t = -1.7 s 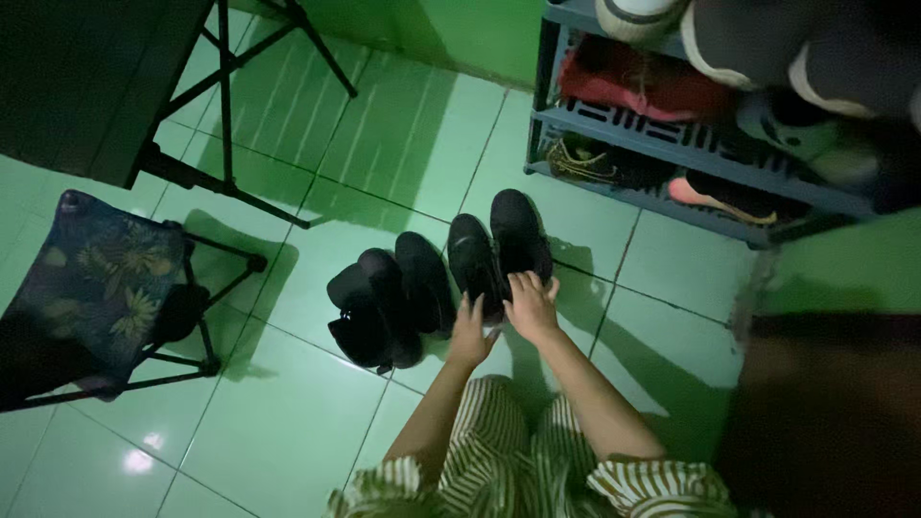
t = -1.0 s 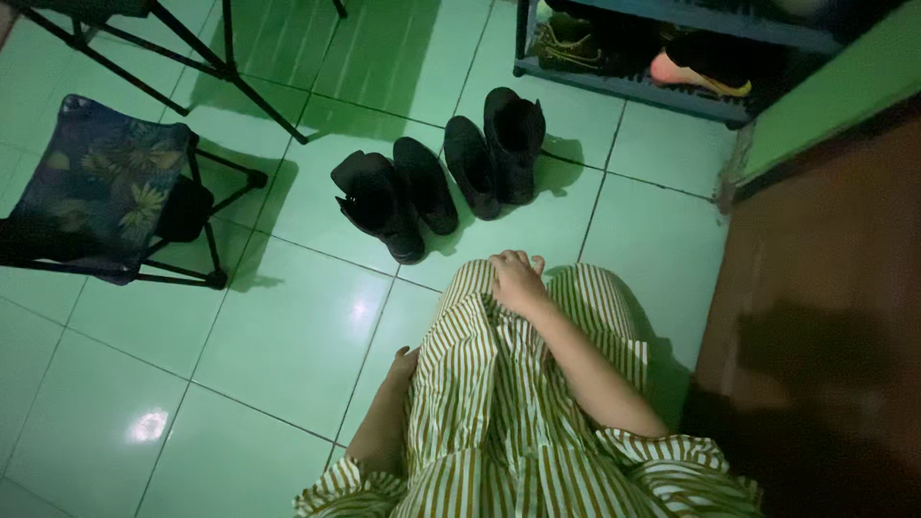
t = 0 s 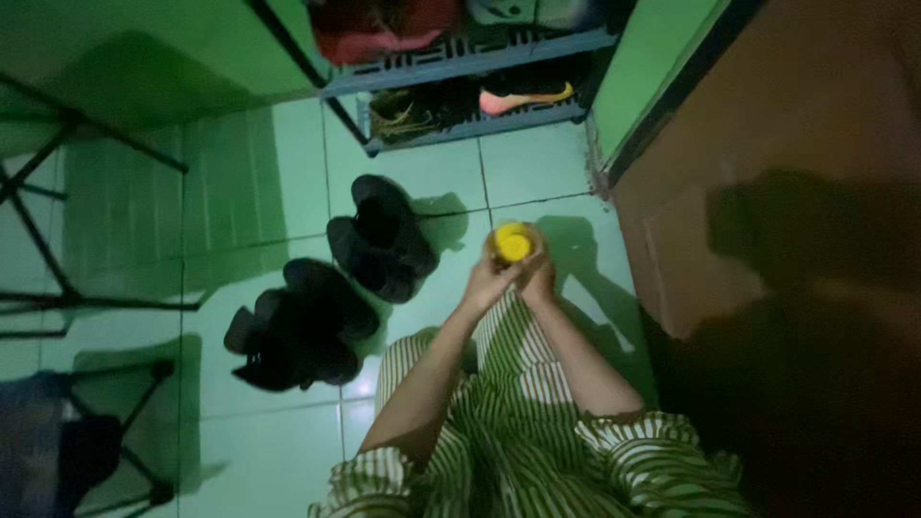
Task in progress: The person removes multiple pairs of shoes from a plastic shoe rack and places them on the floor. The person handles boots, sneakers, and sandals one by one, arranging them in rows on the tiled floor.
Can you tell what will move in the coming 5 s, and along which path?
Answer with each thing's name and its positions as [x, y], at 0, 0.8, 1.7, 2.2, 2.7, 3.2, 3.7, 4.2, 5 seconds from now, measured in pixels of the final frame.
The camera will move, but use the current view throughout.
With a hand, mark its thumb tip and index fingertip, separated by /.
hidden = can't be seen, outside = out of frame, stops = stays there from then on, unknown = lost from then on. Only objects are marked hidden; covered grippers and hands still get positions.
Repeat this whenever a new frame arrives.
yellow plastic bottle: [512, 243] [595, 190] [565, 211] stops
left hand: [517, 268]/[491, 235] [457, 272]/[450, 265] [384, 350]/[316, 308] [353, 279]/[273, 220] [340, 116]/[241, 4] outside outside [330, 8]/outside [305, 6]/outside
right hand: [515, 248]/[524, 229] [570, 195]/[583, 198] [447, 279]/[455, 251] [400, 216]/[408, 181] [368, 65]/[399, 7] outside outside outside outside

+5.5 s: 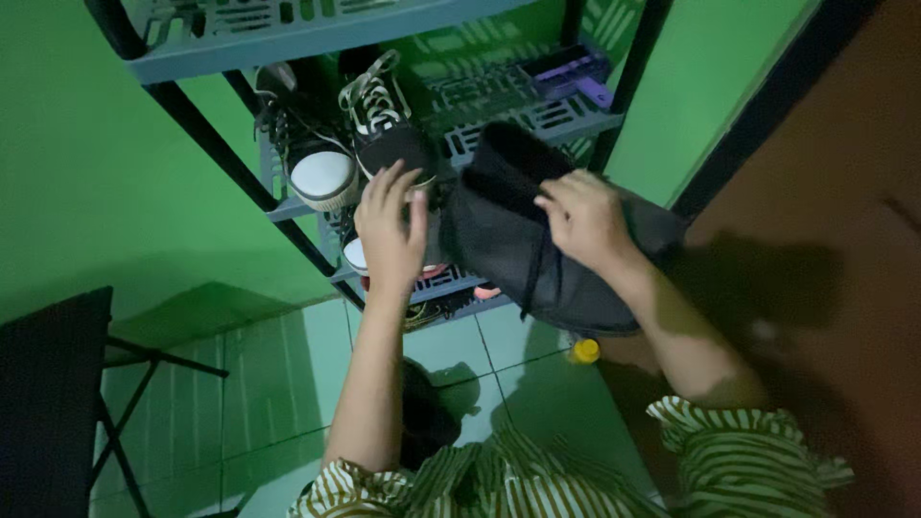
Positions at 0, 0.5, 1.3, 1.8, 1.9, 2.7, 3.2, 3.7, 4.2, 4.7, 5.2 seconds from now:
pair of dark leather ankle boots: [554, 242] [565, 278] [528, 243] [505, 264] [504, 273] [497, 340] [502, 489] outside outside outside outside
left hand: [423, 197]/[417, 174] [502, 296]/[482, 285] [501, 300]/[495, 301] [493, 321]/[482, 326] [488, 328]/[479, 332] [483, 389]/[471, 400] [485, 496]/[473, 505] outside outside outside outside
right hand: [543, 198]/[547, 186] [528, 270]/[513, 261] [510, 285]/[504, 280] [497, 307]/[484, 285] [492, 317]/[482, 288] [492, 384]/[509, 367] [494, 498]/[505, 453] outside outside outside outside

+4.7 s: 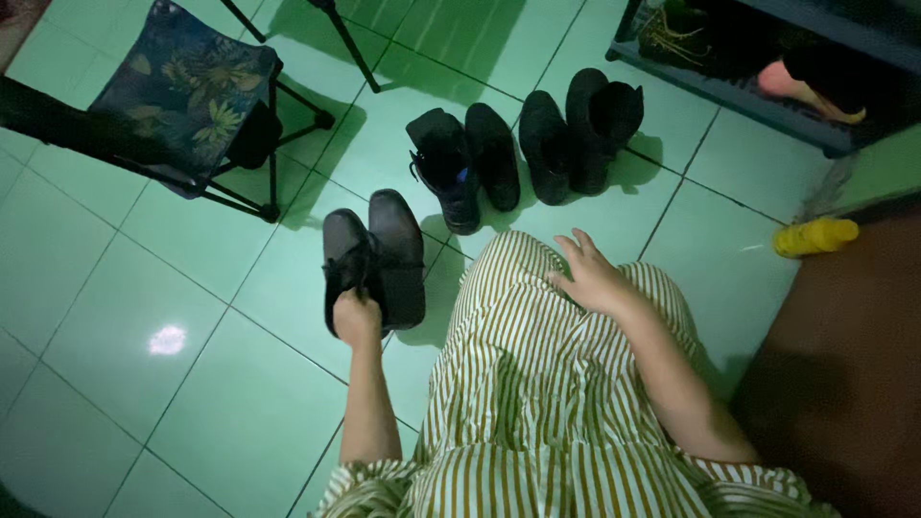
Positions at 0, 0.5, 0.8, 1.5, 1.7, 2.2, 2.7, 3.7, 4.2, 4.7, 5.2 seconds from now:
pair of dark leather ankle boots: [374, 266] [417, 280] [404, 274] stops
black sneaker with white toe cap: outside outside outside outside outside outside outside outside outside outside [725, 40]
left hand: [364, 291]/[360, 294] [417, 292]/[400, 285] [433, 274]/[409, 244] [523, 274]/[504, 217] [535, 264]/[519, 205] [610, 182]/[612, 98] outside outside outside outside [776, 47]/outside
right hand: [551, 276]/[560, 237] [564, 277]/[569, 242] [585, 266]/[583, 232] [645, 263]/[669, 234] [647, 261]/[670, 233] [713, 167]/[779, 120] outside outside outside outside outside

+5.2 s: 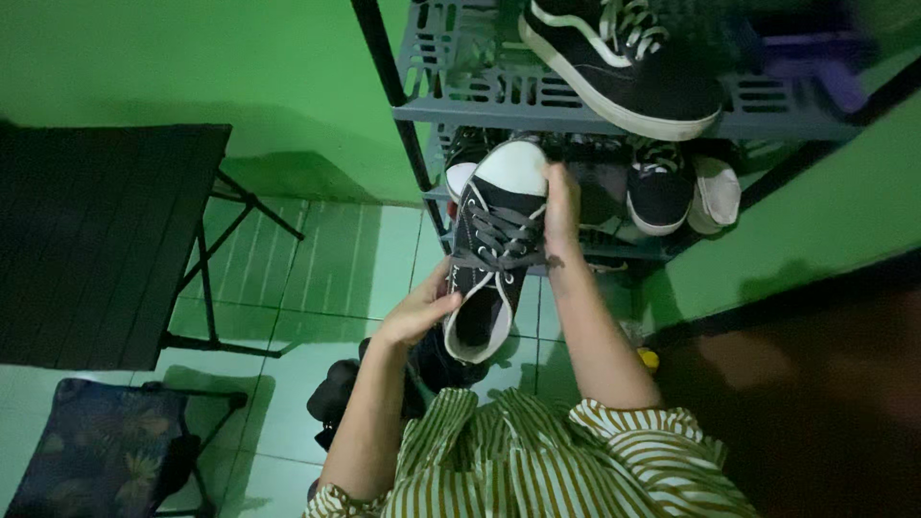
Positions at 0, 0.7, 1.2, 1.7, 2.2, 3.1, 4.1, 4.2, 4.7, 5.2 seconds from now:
black sneaker with white toe cap: [497, 248] [432, 225] [432, 221] [437, 222] [429, 225] [365, 426] [388, 433] [385, 426] [387, 430] [390, 439]
black sneaker with white laces and stripe: [626, 60] [605, 50] [518, 103] [528, 124] [545, 152] [399, 391] [407, 410] stops
left hand: [457, 297]/[462, 255] [424, 283]/[410, 246] [426, 279]/[412, 244] [438, 283]/[415, 246] [440, 288]/[408, 249] [362, 447]/[361, 434] [376, 442]/[380, 436] [374, 434]/[377, 428] [375, 439]/[371, 434] [377, 428]/[366, 433]
right hand: [551, 168]/[541, 181] [522, 52]/[548, 0] [528, 86]/[549, 100] [551, 168]/[570, 153] [559, 252]/[574, 198] [431, 399]/[427, 401] [413, 401]/[408, 411] [406, 394]/[403, 402] [407, 401]/[408, 409] [409, 402]/[414, 406]

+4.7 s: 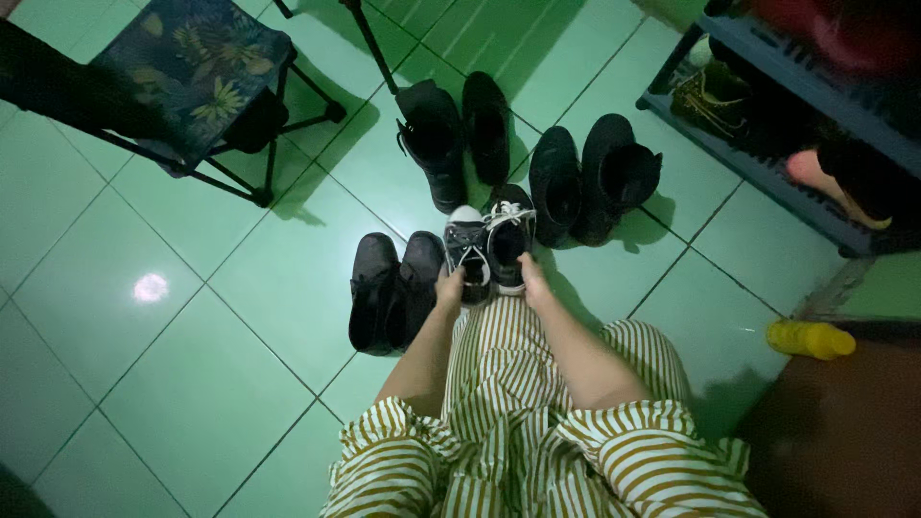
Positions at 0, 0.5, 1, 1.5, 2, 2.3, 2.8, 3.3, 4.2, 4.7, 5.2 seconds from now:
black sneaker with white toe cap: [466, 255] [466, 264] [475, 285] [468, 265] [476, 257] stops
black sneaker with white laces and stripe: [508, 239] [500, 242] [512, 269] [510, 258] [528, 236] stops
left hand: [464, 260]/[456, 251] [474, 253]/[455, 248] [475, 306]/[472, 304] [487, 288]/[474, 273] [525, 310]/[494, 264] [567, 346]/[544, 278] [610, 366]/[622, 302] [597, 346]/[601, 278] outside [901, 146]/outside [897, 141]/outside
right hand: [516, 245]/[507, 251] [513, 245]/[511, 252] [514, 282]/[503, 286] [515, 286]/[516, 283] [570, 282]/[578, 266] [665, 338]/[680, 319] [721, 415]/[750, 388] [736, 397]/[786, 381] outside outside outside

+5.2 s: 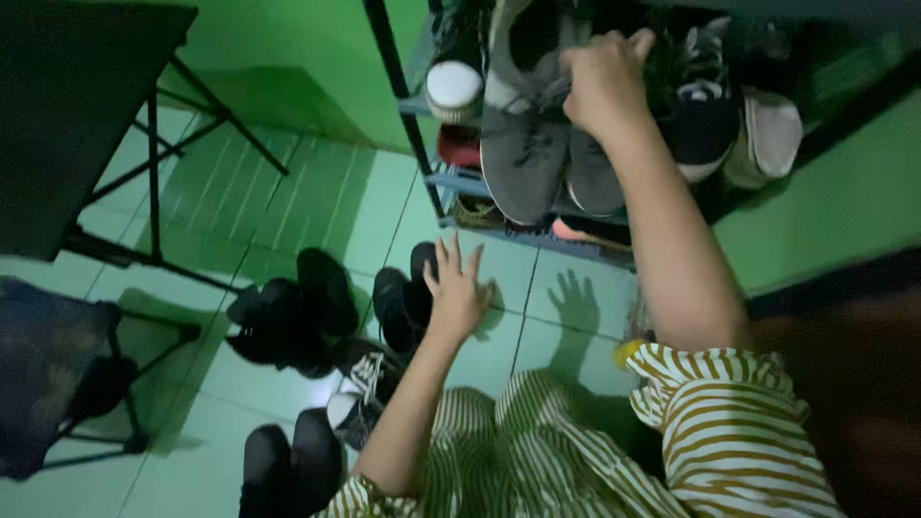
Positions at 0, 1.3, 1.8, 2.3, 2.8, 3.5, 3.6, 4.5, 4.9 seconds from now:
pair of grey sneakers: [554, 122] outside outside outside outside outside outside outside hidden
black sneaker with white laces and stripe: [701, 104] hidden hidden hidden hidden hidden hidden [702, 121] [591, 107]
left hand: [492, 286]/[478, 245] outside outside outside outside [376, 426]/[328, 392] [396, 407]/[347, 364] [455, 380]/[424, 324] [446, 233]/[431, 211]
right hand: [584, 92]/[567, 73] [401, 411]/[384, 391] [373, 436]/[358, 417] [382, 436]/[365, 417] [392, 424]/[376, 405] [552, 317]/[561, 286] [580, 307]/[596, 278] [699, 136]/[705, 127] [577, 141]/[579, 137]

